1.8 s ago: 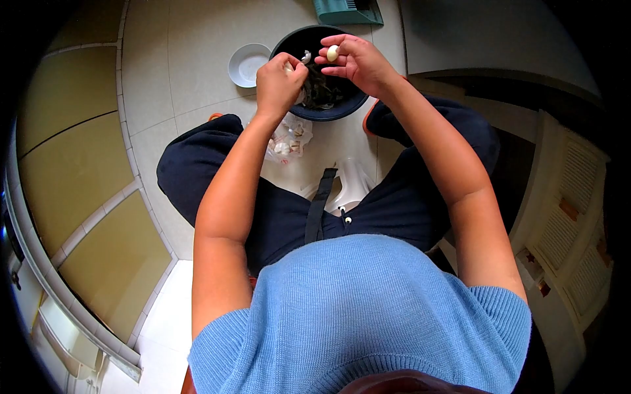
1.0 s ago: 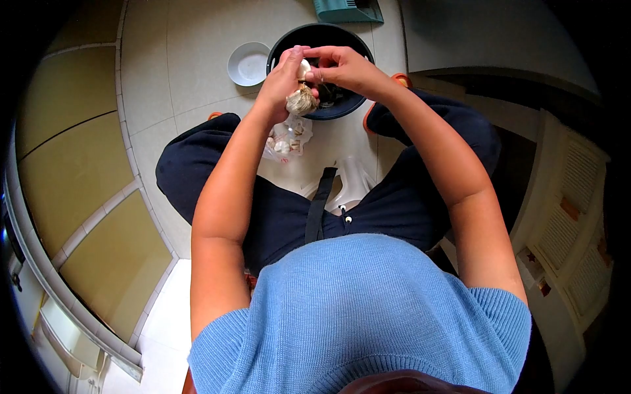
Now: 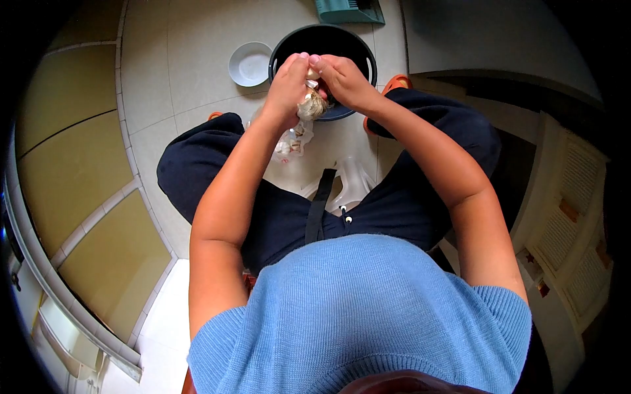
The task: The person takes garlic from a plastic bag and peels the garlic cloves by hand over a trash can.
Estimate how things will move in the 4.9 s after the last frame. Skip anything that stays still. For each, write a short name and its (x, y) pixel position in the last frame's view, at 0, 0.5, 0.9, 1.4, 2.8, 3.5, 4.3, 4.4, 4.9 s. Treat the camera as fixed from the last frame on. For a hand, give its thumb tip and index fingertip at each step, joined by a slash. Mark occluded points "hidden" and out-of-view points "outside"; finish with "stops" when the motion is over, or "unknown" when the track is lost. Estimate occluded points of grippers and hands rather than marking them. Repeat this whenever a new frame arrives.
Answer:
partial garlic bulb: (311, 104) (313, 111) (312, 104) (307, 103) (302, 102) (304, 106) (303, 114) (302, 114) (297, 108)
plump garlic clove: (313, 73) (314, 79) (313, 50) (316, 53) (307, 58) (315, 66) (315, 71) (314, 71) (312, 59)
left hand: (310, 56)/(320, 65) (314, 64)/(324, 75) (314, 48)/(318, 50) (311, 51)/(322, 49) (302, 53)/(314, 50) (311, 56)/(322, 50) (317, 64)/(329, 57) (316, 65)/(330, 58) (307, 62)/(318, 47)
right hand: (313, 59)/(312, 79) (317, 64)/(318, 84) (325, 43)/(319, 57) (325, 46)/(327, 48) (331, 56)/(327, 54) (316, 63)/(310, 62) (315, 66)/(307, 66) (315, 67)/(307, 66) (316, 58)/(305, 61)

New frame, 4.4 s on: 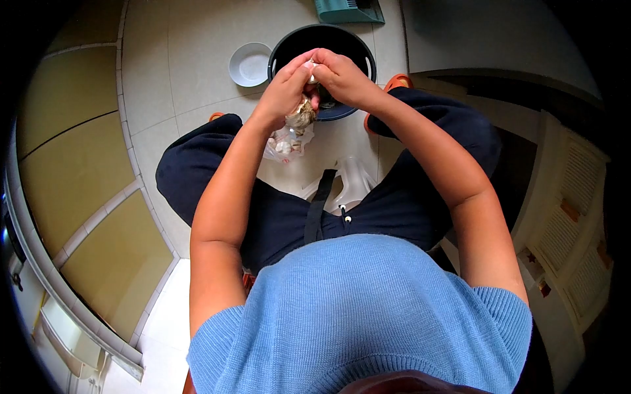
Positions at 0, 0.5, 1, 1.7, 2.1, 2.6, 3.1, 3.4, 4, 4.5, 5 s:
partial garlic bulb: (300, 114) (294, 107) (296, 106) (305, 113) (308, 108) (303, 106) (300, 105) (301, 103) (304, 106) (305, 109) (276, 111)
small garlic clove: hidden hidden hidden hidden hidden hidden (330, 68) (329, 67) (327, 65) (326, 64) (262, 56)
plump garlic clove: (312, 70) (309, 59) (318, 53) (317, 63) (324, 53) (323, 60) (317, 56) (315, 55) (313, 63) (330, 43) (323, 49)
left hand: (313, 65)/(327, 57) (304, 62)/(315, 46) (310, 57)/(315, 66) (318, 72)/(328, 79) (315, 63)/(323, 73) (317, 65)/(314, 59) (313, 63)/(313, 61) (312, 61)/(317, 63) (311, 63)/(315, 68) (320, 67)/(316, 69) (286, 69)/(281, 66)
right hand: (312, 66)/(304, 66) (313, 57)/(302, 61) (315, 54)/(305, 49) (313, 60)/(314, 64) (325, 42)/(316, 52) (322, 50)/(321, 60) (319, 47)/(311, 53) (318, 46)/(307, 51) (314, 51)/(304, 56) (341, 38)/(325, 41) (334, 43)/(319, 46)

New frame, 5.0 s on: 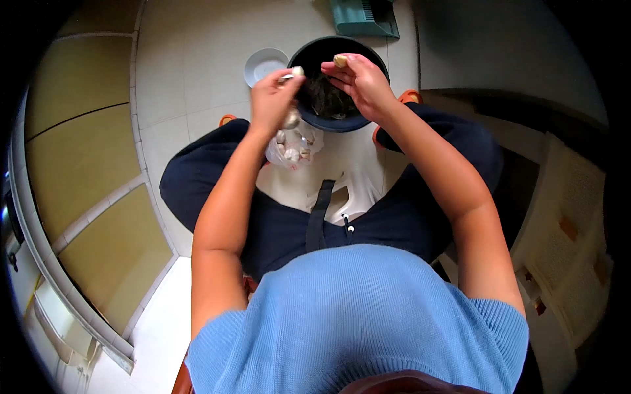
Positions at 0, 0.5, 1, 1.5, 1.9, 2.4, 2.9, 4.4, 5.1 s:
partial garlic bulb: (290, 118) (270, 98) (263, 85) (295, 121) (312, 109) (309, 109) (311, 108) (302, 109) (310, 106)
small garlic clove: (298, 72) (258, 71) (258, 64) stops
plump garlic clove: (340, 61) (321, 74) (310, 66) (325, 59) (329, 56) (323, 60) (324, 64) (324, 66) (325, 61)
left hand: (302, 78)/(298, 75) (267, 79)/(265, 83) (260, 64)/(265, 66) (316, 78)/(318, 81) (334, 67)/(337, 64) (323, 65)/(323, 63) (326, 65)/(324, 61) (320, 61)/(333, 61) (325, 62)/(327, 57)
right hand: (350, 57)/(336, 58) (329, 66)/(319, 73) (315, 58)/(308, 63) (336, 52)/(325, 53) (339, 52)/(329, 53) (333, 56)/(328, 58) (334, 61)/(329, 62) (337, 60)/(332, 62) (332, 64)/(330, 65)

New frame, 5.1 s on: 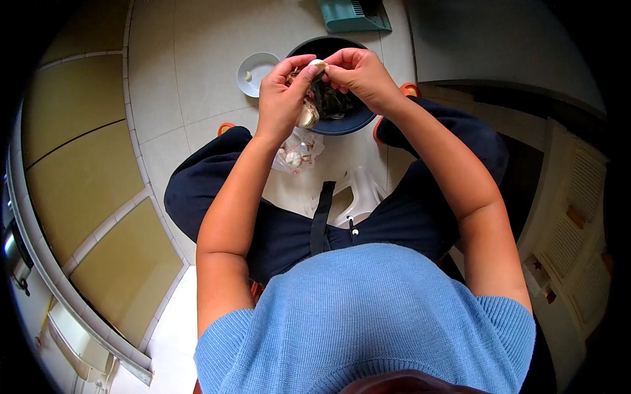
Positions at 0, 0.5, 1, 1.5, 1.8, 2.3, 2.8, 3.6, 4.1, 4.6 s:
plump garlic clove: (317, 66) (317, 67) (321, 70) (317, 66) (319, 66) (295, 56) (313, 71) (321, 75) (321, 79) (317, 69)
left hand: (318, 68)/(319, 61) (314, 69)/(317, 63) (318, 73)/(322, 64) (315, 68)/(321, 60) (319, 67)/(324, 58) (299, 58)/(308, 50) (320, 77)/(322, 66) (320, 75)/(325, 74) (329, 86)/(327, 82) (323, 76)/(325, 62)
right hand: (325, 68)/(323, 70) (329, 64)/(325, 67) (329, 71)/(332, 73) (326, 66)/(330, 70) (329, 65)/(333, 68) (334, 66)/(337, 69) (340, 83)/(344, 76) (331, 73)/(331, 72) (332, 68)/(335, 68) (339, 70)/(342, 66)

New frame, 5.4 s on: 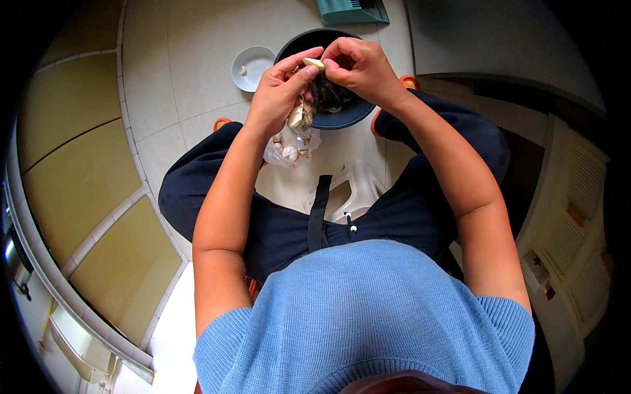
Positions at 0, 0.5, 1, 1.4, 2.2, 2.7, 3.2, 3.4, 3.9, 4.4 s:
left hand: (318, 71)/(322, 54) (324, 76)/(324, 62) (310, 64)/(311, 51) (307, 62)/(313, 52) (310, 65)/(315, 55) (319, 69)/(321, 56) (312, 66)/(311, 55) stops
right hand: (327, 63)/(328, 62) (335, 57)/(336, 53) (328, 60)/(325, 57) (325, 61)/(320, 59) (325, 66)/(324, 65) (334, 58)/(335, 56) (336, 64)/(337, 64) (336, 64)/(334, 63) (336, 66)/(336, 66) (320, 58)/(311, 57)

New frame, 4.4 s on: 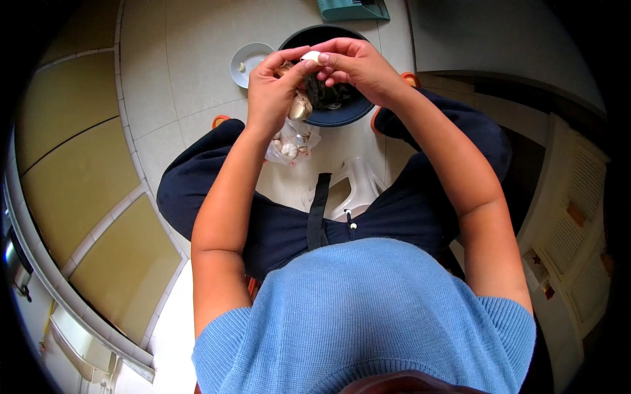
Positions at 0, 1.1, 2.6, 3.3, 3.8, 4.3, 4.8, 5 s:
partial garlic bulb: (300, 106) (294, 116) (296, 118) (297, 108) (297, 113) (294, 108) (296, 113) (300, 114)
plump garlic clove: (313, 57) (318, 70) (325, 43) (310, 60) (315, 67) (310, 60) (314, 69) (318, 69)
left hand: (314, 62)/(311, 52) (311, 78)/(304, 82) (319, 76)/(316, 83) (305, 58)/(308, 55) (310, 64)/(312, 60) (306, 58)/(308, 55) (311, 65)/(313, 63) (313, 65)/(316, 63)
right hand: (321, 54)/(311, 54) (323, 64)/(317, 67) (337, 40)/(329, 39) (324, 58)/(317, 58) (323, 66)/(324, 67) (323, 59)/(316, 59) (323, 71)/(322, 71) (324, 68)/(323, 68)

